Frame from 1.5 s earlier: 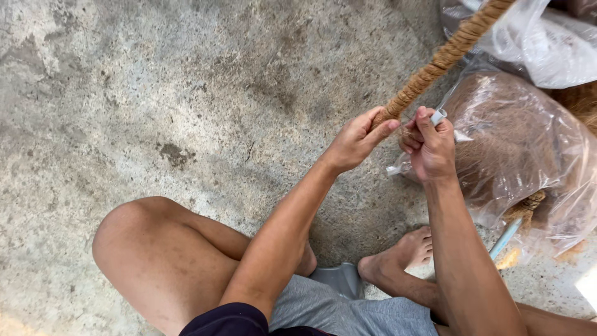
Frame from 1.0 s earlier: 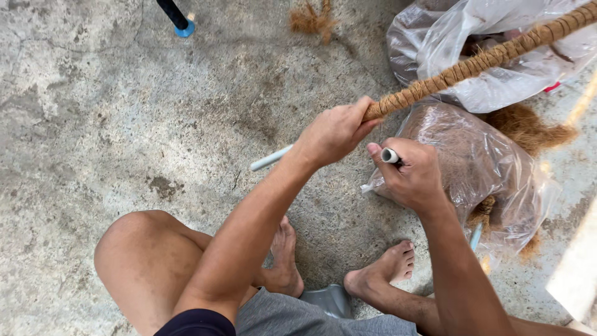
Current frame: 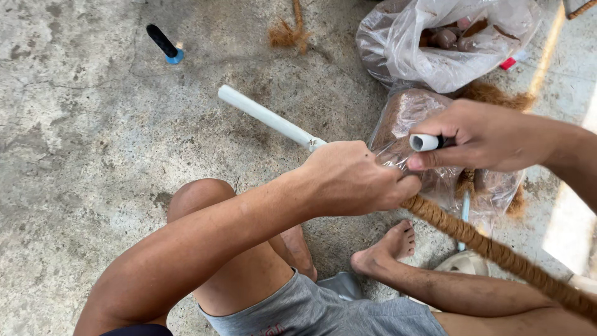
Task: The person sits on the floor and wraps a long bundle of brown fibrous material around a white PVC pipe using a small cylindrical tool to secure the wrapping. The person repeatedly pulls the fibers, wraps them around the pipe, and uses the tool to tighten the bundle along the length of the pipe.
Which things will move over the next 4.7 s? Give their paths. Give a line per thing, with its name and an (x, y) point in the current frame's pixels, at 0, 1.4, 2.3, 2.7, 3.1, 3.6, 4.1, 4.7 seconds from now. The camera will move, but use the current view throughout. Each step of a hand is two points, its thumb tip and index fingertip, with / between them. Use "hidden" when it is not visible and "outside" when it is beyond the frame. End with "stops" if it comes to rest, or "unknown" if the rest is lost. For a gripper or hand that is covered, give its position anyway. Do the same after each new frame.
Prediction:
PVC pipe wrapped in brown fiber: (448, 224) (364, 68) (386, 117) (425, 151) (460, 224) (394, 196) (380, 98) (369, 96)
small white tube tool with black band: (437, 142) (371, 136) (359, 170) (404, 115) (454, 144) (418, 154) (383, 150) (384, 155)
left hand: (393, 181)/(385, 179) (347, 131)/(341, 139) (344, 142)/(337, 145) (382, 140)/(371, 143) (413, 189)/(403, 184) (382, 165)/(383, 160) (359, 153)/(350, 162) (347, 140)/(343, 146)
right hand: (417, 166)/(441, 168) (358, 130)/(358, 139) (347, 168)/(360, 173) (401, 128)/(408, 119) (431, 165)/(451, 170) (402, 153)/(407, 167) (368, 146)/(369, 156) (371, 153)/(377, 165)

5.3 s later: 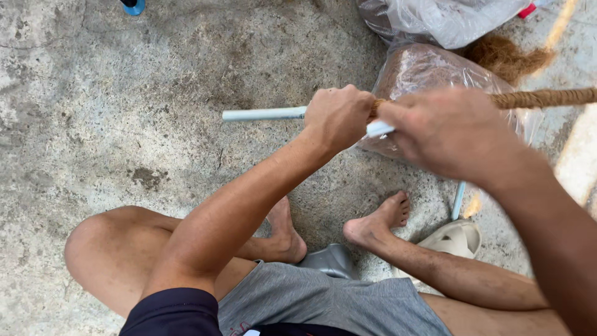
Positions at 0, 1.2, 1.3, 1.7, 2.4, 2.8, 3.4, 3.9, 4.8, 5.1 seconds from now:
PVC pipe wrapped in brown fiber: (494, 101) (382, 191) (367, 174) (388, 159) (383, 53) (417, 32) outside (420, 29) (497, 123) (495, 177)
small white tube tool with black band: (388, 128) (402, 145) (384, 133) (377, 130) (365, 125) (384, 117) (452, 110) (483, 129) (458, 125) (475, 119)
left hand: (374, 110)/(363, 116) (373, 160)/(365, 152) (362, 146)/(354, 140) (351, 130)/(347, 127) (349, 115)/(340, 126) (369, 93)/(351, 104) (442, 71)/(418, 95) (428, 114)/(395, 133) (428, 137)/(428, 125) (431, 144)/(421, 142)
right hand: (387, 140)/(401, 126) (385, 144)/(388, 159) (373, 131)/(371, 143) (352, 129)/(351, 139) (355, 115)/(351, 124) (371, 103)/(374, 125) (439, 91)/(426, 109) (454, 114)/(459, 140) (459, 148)/(468, 125) (460, 143)/(480, 141)

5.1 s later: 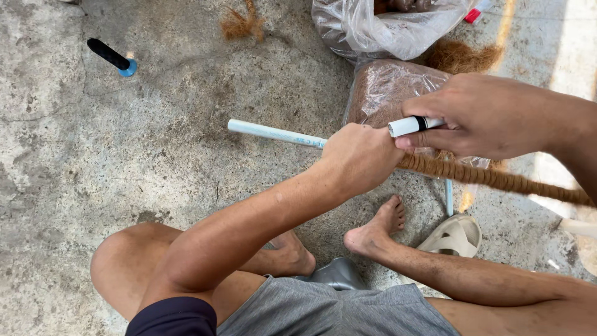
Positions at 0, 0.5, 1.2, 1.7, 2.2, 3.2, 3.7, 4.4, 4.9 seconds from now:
PVC pipe wrapped in brown fiber: (452, 172) (418, 251) (347, 84) (314, 86) (343, 61) (451, 182) (404, 271) (393, 189) (325, 84)
small white tube tool with black band: (418, 124) (426, 154) (356, 144) (347, 141) (350, 147) (436, 108) (405, 199) (355, 157) (329, 136)
left hand: (390, 152)/(383, 152) (382, 192)/(372, 193) (332, 130)/(327, 140) (318, 132)/(311, 148) (325, 111)/(320, 128) (392, 155)/(382, 159) (376, 220)/(375, 208) (335, 151)/(336, 149) (306, 137)/(303, 137)
right hand: (410, 147)/(428, 142) (410, 169)/(424, 179) (344, 141)/(347, 149) (334, 138)/(337, 147) (335, 145)/(346, 152) (418, 134)/(440, 130) (388, 209)/(391, 216) (344, 154)/(341, 158) (311, 136)/(319, 144)

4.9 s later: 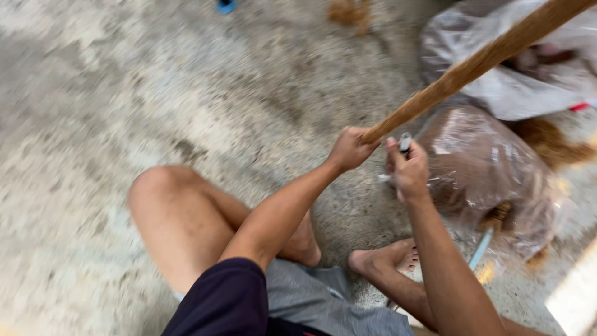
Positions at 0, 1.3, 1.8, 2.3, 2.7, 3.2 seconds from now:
PVC pipe wrapped in brown fiber: (424, 99) (88, 143) (38, 147) (77, 131) (42, 117) (62, 125)
small white tube tool with black band: (405, 149) hidden hidden hidden (120, 108) (119, 178)
left hand: (379, 140)/(376, 139) (113, 144)/(145, 164) (35, 157)/(81, 151) (62, 129)/(88, 114) (74, 165)/(112, 143) (80, 180)/(102, 172)
right hand: (387, 141)/(390, 153) (141, 148)/(170, 145) (101, 111)/(124, 100) (82, 118)/(103, 112) (120, 125)/(144, 122) (100, 195)/(126, 186)

